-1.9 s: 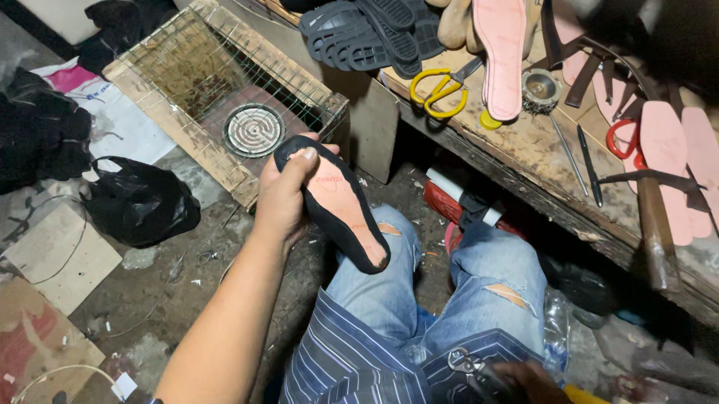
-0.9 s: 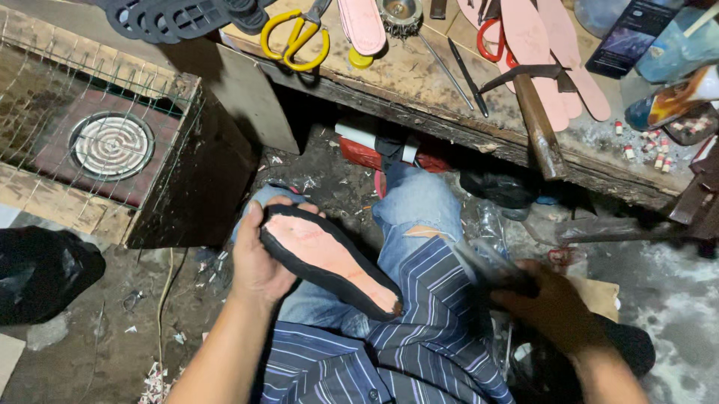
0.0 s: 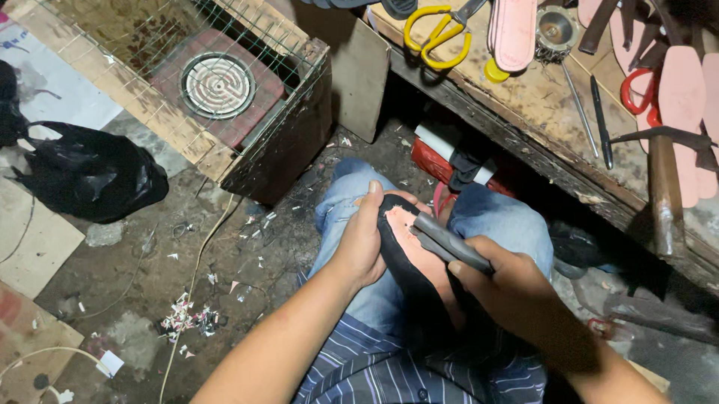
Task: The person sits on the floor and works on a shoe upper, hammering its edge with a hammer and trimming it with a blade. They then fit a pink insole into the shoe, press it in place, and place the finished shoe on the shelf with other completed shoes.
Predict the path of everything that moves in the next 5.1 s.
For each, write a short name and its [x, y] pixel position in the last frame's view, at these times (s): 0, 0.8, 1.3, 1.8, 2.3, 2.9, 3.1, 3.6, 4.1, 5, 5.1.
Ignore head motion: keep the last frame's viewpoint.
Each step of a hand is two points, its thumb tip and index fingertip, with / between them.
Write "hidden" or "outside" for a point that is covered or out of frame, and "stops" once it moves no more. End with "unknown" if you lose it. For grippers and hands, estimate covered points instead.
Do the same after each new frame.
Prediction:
black shoe on a wooden last: [421, 267] [419, 267] [416, 268] [411, 270] [413, 263] [370, 235] [374, 244] [351, 254] [354, 233] [368, 264] [371, 277]
gray-handled metal pincers: [452, 245] [442, 224] [467, 228] [409, 212] [597, 80] [573, 95] [572, 103] stops
black and brown leather strap: hidden hidden hidden hidden hidden hidden hidden hidden hidden [479, 160] [455, 192]
left hand: [374, 183]/[412, 202] [387, 174]/[416, 188] [390, 177]/[422, 194] [387, 176]/[420, 191] [415, 210]/[424, 189] [335, 163]/[362, 150] [328, 163]/[356, 145] [377, 199]/[367, 182] [375, 202]/[361, 177] [392, 200]/[385, 172] [404, 207]/[405, 177]
right hand: [454, 268]/[457, 259] [454, 241]/[464, 236] [457, 253]/[471, 248] [419, 218]/[426, 200] [570, 103]/[598, 97] [550, 131]/[589, 112] [470, 237]/[431, 228] [401, 334]/[394, 269] [642, 36]/[654, 27] [495, 187]/[498, 163] [471, 214]/[467, 193]

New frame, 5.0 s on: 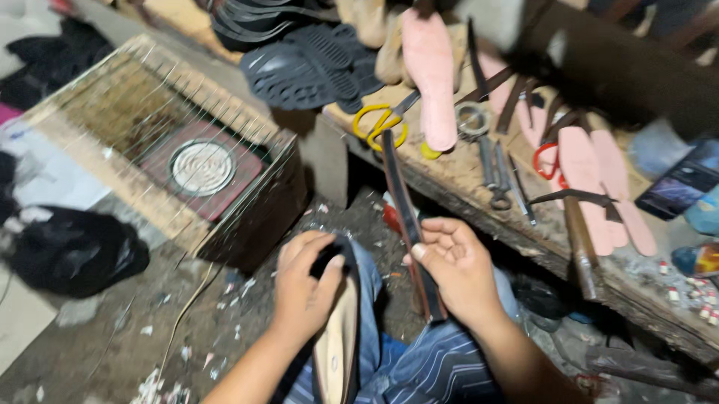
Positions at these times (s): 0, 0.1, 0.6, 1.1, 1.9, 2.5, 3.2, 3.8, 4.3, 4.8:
black and brown leather strap: [409, 224] [390, 252] [336, 275] [311, 273] [178, 228] [186, 193] [161, 177] [222, 308] [330, 306] [336, 328]
left hand: [338, 262]/[331, 238] [345, 268]/[346, 242] [340, 292]/[344, 265] [316, 280]/[329, 273] [171, 209]/[174, 208] [153, 171]/[163, 166] [129, 180]/[146, 182] [194, 307]/[199, 302] [269, 304]/[285, 310] [292, 322]/[310, 321]
right hand: [423, 246]/[425, 226] [404, 271]/[401, 253] [373, 312]/[361, 293] [363, 320]/[352, 298] [474, 280]/[482, 273] [484, 279]/[490, 272] [485, 281]/[490, 277] [339, 335]/[340, 299] [388, 314]/[385, 330] [378, 329]/[366, 345]

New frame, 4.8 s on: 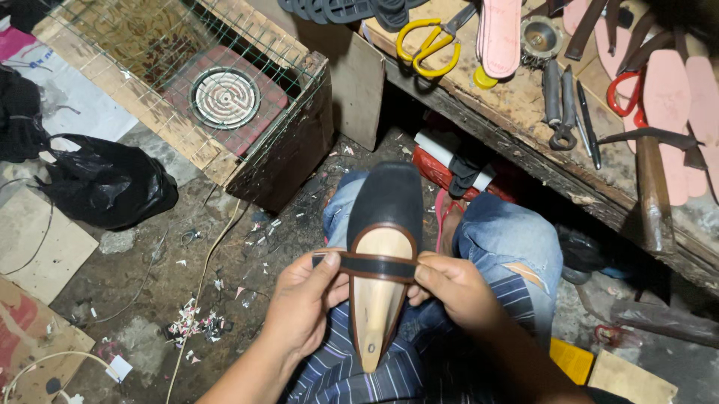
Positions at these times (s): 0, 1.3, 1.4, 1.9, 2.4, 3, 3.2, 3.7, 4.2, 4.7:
black shoe on a wooden last: [382, 252] [449, 232] [442, 235] [427, 248] stops
black and brown leather strap: [376, 266] [515, 227] [524, 225] [441, 227] [428, 225] [431, 225] [431, 225] [433, 225] [433, 217] [430, 224]
left hand: [332, 258]/[350, 258] [427, 263]/[416, 197] [428, 268]/[428, 202] [428, 279]/[434, 213] [430, 276]/[425, 217] [428, 273]/[428, 215] [426, 272]/[427, 216] [426, 271]/[428, 219] [427, 268]/[424, 226] [424, 268]/[420, 258]
right hand: [420, 269]/[406, 285] [538, 250]/[537, 234] [561, 250]/[565, 235] [469, 239]/[461, 219] [443, 229]/[438, 219] [452, 234]/[437, 219] [453, 235]/[436, 220] [454, 241]/[440, 226] [449, 245]/[436, 228] [450, 249]/[434, 231]

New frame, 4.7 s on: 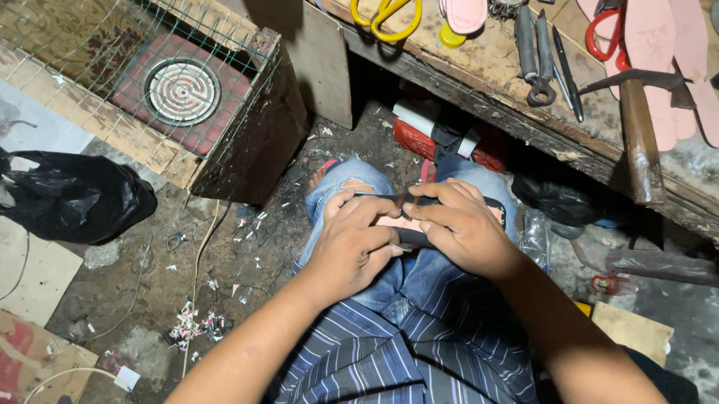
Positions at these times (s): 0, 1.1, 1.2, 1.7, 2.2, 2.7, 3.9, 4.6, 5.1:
black shoe on a wooden last: [407, 224] [415, 221] [418, 221] [416, 217] [436, 212] [432, 210] [427, 214] [420, 216] [416, 195]
black and brown leather strap: [404, 205] [407, 205] [407, 204] [408, 217] [413, 211] [412, 210] [408, 216] [404, 221] [406, 195]
wooden-handled cobbler's hammer: [638, 128] [638, 128] [638, 128] [638, 128] [674, 118] [485, 260] [461, 247] [457, 240] [456, 231]
left hand: [401, 253]/[396, 244] [399, 243]/[397, 212] [399, 239]/[395, 216] [398, 230]/[395, 218] [403, 218]/[399, 206] [397, 214]/[399, 202] [404, 243]/[382, 189] [371, 214]/[363, 197] [363, 160]/[360, 175]
right hand: [429, 228]/[411, 211] [414, 247]/[410, 219] [411, 246]/[408, 220] [432, 221]/[429, 208] [640, 172]/[676, 162] [474, 301]/[485, 248] [477, 289]/[486, 244] [466, 279]/[481, 236] [461, 259]/[471, 223]

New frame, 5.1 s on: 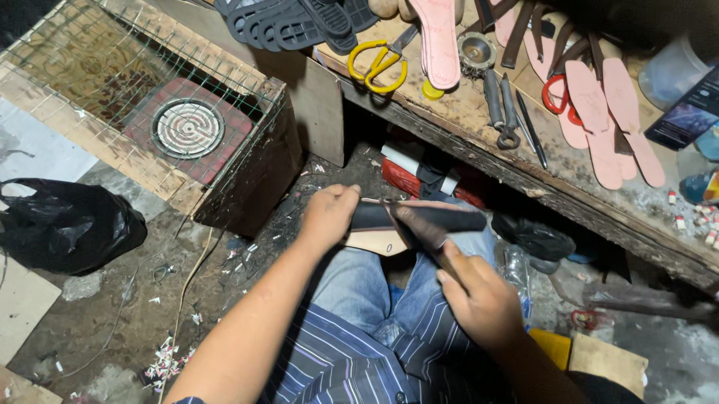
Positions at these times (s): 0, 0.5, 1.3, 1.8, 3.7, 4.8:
black shoe on a wooden last: [404, 222] [410, 246] [427, 237] [382, 228] [467, 239] outside
black and brown leather strap: [395, 222] [397, 248] [393, 245] [384, 213] [468, 257] outside
wooden-handled cobbler's hammer: [440, 249] [440, 246] [617, 182] [621, 189] stops
left hand: [358, 190]/[354, 203] [377, 281]/[376, 237] [399, 261]/[405, 205] [359, 215]/[411, 223] outside/[598, 353] outside
right hand: [446, 279]/[453, 246] [462, 283]/[468, 235] [598, 220]/[626, 195] [440, 298]/[441, 259] [477, 282]/[458, 258] [499, 226]/[508, 209]

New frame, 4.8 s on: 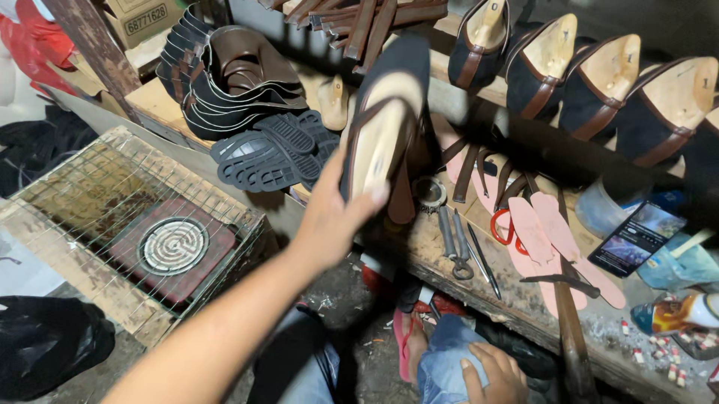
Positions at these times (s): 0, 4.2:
black shoe on a wooden last: [382, 123] [425, 42]
black and brown leather strap: [382, 104] [420, 47]
left hand: [382, 195]/[365, 139] [364, 65]/[358, 32]
right hand: [462, 360]/[468, 341] [430, 355]/[435, 335]

